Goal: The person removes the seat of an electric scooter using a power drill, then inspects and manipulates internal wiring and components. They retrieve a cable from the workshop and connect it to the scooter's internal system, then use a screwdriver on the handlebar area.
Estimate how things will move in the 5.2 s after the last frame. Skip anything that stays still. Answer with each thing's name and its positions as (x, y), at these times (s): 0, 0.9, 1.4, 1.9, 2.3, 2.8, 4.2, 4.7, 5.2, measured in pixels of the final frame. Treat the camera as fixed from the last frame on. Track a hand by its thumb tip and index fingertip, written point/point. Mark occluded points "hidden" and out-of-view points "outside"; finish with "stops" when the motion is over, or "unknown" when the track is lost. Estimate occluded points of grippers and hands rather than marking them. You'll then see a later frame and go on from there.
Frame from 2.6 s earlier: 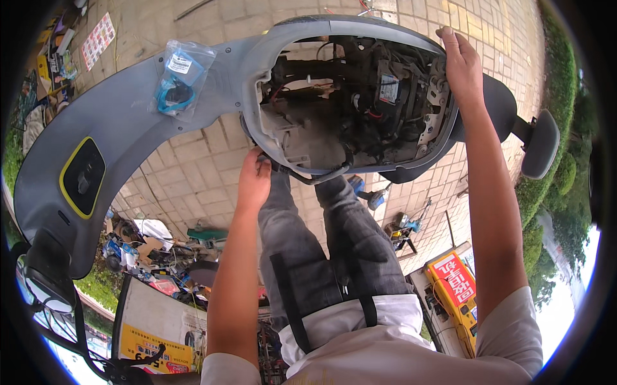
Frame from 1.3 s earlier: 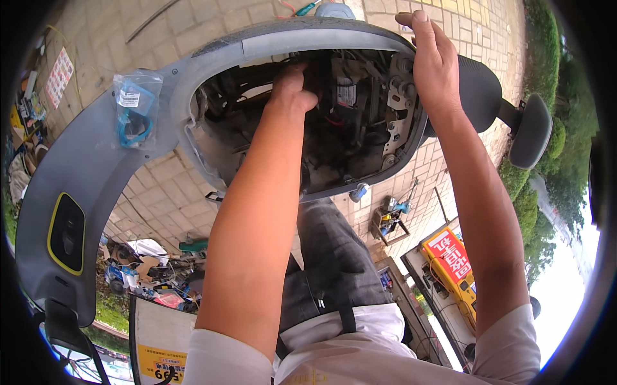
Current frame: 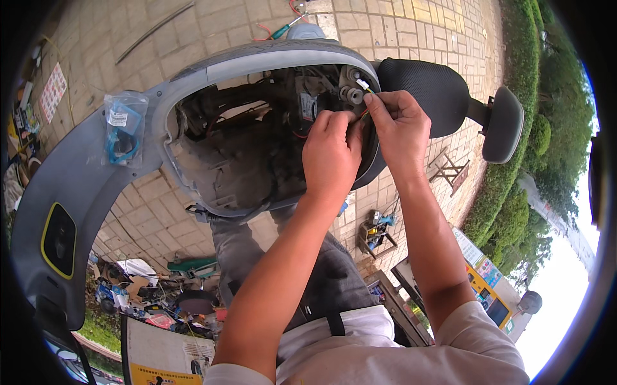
thin multicolored wire with white connector: (365, 104) (376, 134) (367, 136) (374, 106) (363, 100) (361, 102) (366, 95) (358, 116) (362, 115)
left hand: (359, 125)/(353, 122) (362, 160)/(360, 143) (355, 157)/(356, 147) (359, 124)/(358, 117) (346, 116)/(336, 111) (348, 116)/(347, 116) (348, 136)/(344, 126) (352, 137)/(349, 123) (326, 160)/(314, 141)
right hand: (370, 98)/(375, 99) (384, 141)/(386, 134) (371, 132)/(379, 132) (368, 143)/(372, 124) (365, 142)/(364, 115) (363, 145)/(360, 117) (372, 149)/(372, 109) (390, 149)/(380, 103) (399, 137)/(383, 94)

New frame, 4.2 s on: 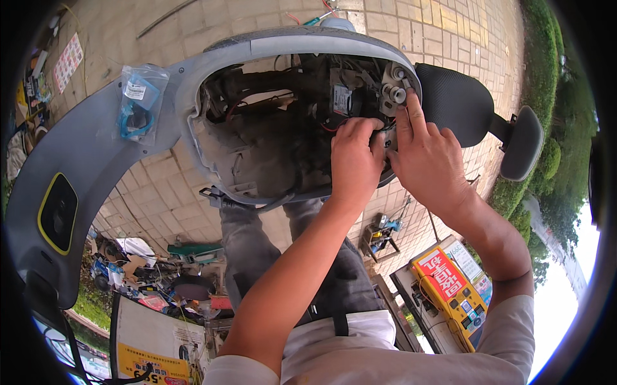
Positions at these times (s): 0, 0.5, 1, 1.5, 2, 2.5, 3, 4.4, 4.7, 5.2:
thin multicolored wire with white connector: (406, 96) (395, 117) (399, 115) stops
red battery cable: (246, 102) (246, 102) (246, 102) (246, 102) (246, 102) hidden hidden (293, 100) (342, 148) (416, 136)
left hand: (380, 135)/(378, 124) (386, 137)/(384, 123) (360, 156)/(349, 135) (171, 111)/(174, 105) (168, 81)/(184, 82) (168, 82)/(183, 87) (171, 78)/(187, 81) (168, 85)/(184, 85) (172, 82)/(187, 84) (176, 78)/(191, 86)
right hand: (402, 151)/(408, 111) (419, 154)/(415, 107) (430, 143)/(421, 98) (419, 138)/(422, 93) (411, 135)/(418, 93) (418, 135)/(416, 89) (390, 165)/(383, 138) (302, 126)/(314, 130) (404, 155)/(402, 172) (437, 87)/(431, 90)

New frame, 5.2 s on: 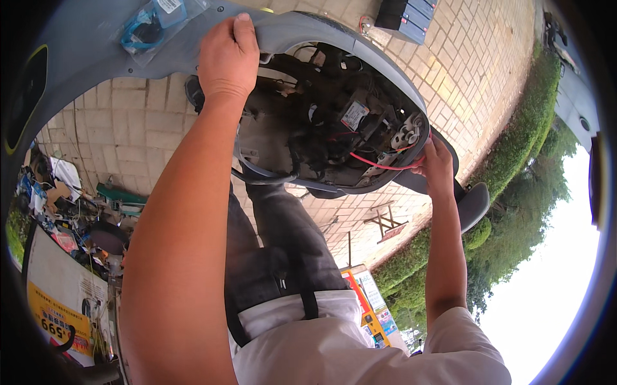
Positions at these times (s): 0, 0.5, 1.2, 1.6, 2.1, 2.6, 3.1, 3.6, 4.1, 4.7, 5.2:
red battery cable: (393, 168) (428, 142) stops
thin black battery cable: hidden hidden hidden hidden hidden (356, 175) (332, 182) (350, 195) (332, 189) (371, 191) (381, 187)
right hand: (428, 140)/(420, 140) (342, 118)/(338, 111) (353, 113)/(358, 109) (363, 176)/(364, 177) (361, 181)/(359, 174) (353, 178)/(359, 171) (331, 184)/(326, 177) (346, 222)/(352, 214) (345, 212)/(353, 204) (393, 213)/(390, 188) (390, 215)/(396, 196)

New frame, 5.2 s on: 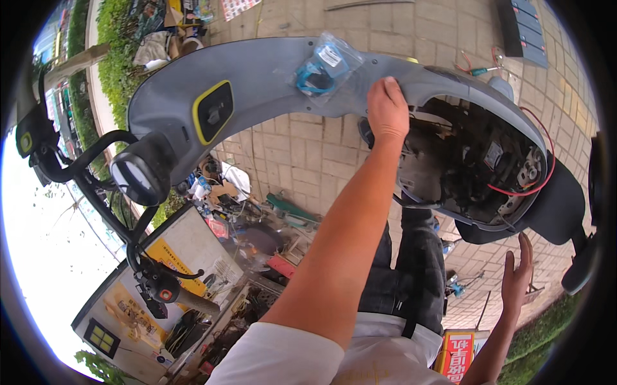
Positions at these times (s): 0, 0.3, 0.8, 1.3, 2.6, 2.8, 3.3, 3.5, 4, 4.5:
small screwdriver: hidden hidden hidden hidden hidden hidden hidden (225, 364) (223, 362) (260, 335)
left hand: (386, 78)/(390, 82) (431, 143)/(423, 122) (299, 255)/(298, 256) (315, 300)/(319, 299) (372, 319)/(377, 315) (346, 321)/(353, 317) (259, 350)/(261, 349) (229, 355)/(230, 353) (221, 358)/(224, 357) (263, 331)/(266, 327)
right hand: (513, 255)/(521, 235) (456, 237)/(439, 227) (317, 260)/(323, 224) (187, 161)/(131, 126) (280, 256)/(281, 248) (267, 257)/(267, 247) (263, 286)/(266, 285) (248, 302)/(251, 299) (259, 315)/(262, 309) (273, 331)/(275, 323)

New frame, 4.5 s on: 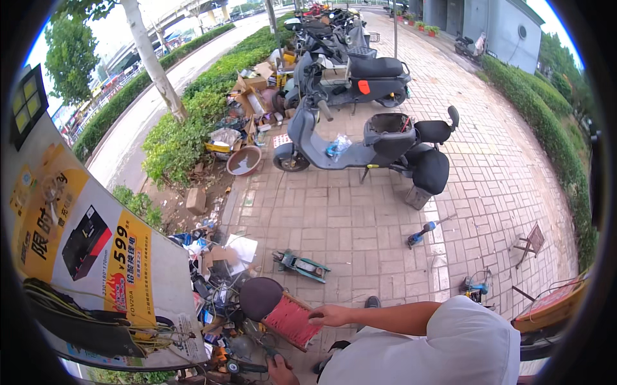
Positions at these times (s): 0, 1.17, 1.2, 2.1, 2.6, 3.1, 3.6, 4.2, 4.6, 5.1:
small screwdriver: (272, 356) (382, 136) (380, 133) (327, 98) (323, 98) stops
left hand: (275, 358)/(280, 356) (342, 125)/(342, 129) (340, 119)/(340, 123) (310, 109)/(310, 96) stops
right hand: (308, 321)/(306, 316) (384, 146)/(380, 148) (381, 141)/(377, 144) (324, 106)/(321, 108) (320, 106)/(317, 105) stops

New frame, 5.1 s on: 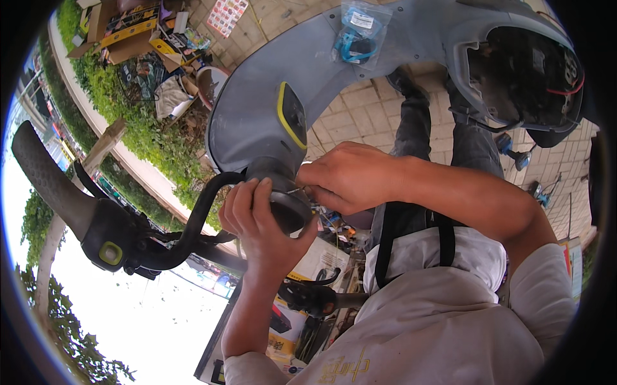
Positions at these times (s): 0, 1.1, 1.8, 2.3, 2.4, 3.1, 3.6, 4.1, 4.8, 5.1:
small screwdriver: (305, 187) (298, 184) (293, 184) (294, 184) (292, 186) (295, 180) (303, 192) (297, 193) stops
left hand: (305, 216)/(265, 180) (312, 214)/(255, 182) (307, 214)/(267, 186) (276, 199)/(273, 189) (276, 195)/(274, 189) (272, 192)/(271, 192) (265, 193)/(264, 196) (269, 193)/(267, 196) stops
right hand: (318, 193)/(314, 185) (302, 193)/(323, 185) (303, 188)/(320, 174) (306, 192)/(324, 177) (303, 194)/(319, 180) (316, 177)/(329, 164) (315, 199)/(323, 191) (315, 192)/(329, 180) (308, 211)/(322, 181) (308, 213)/(321, 186)

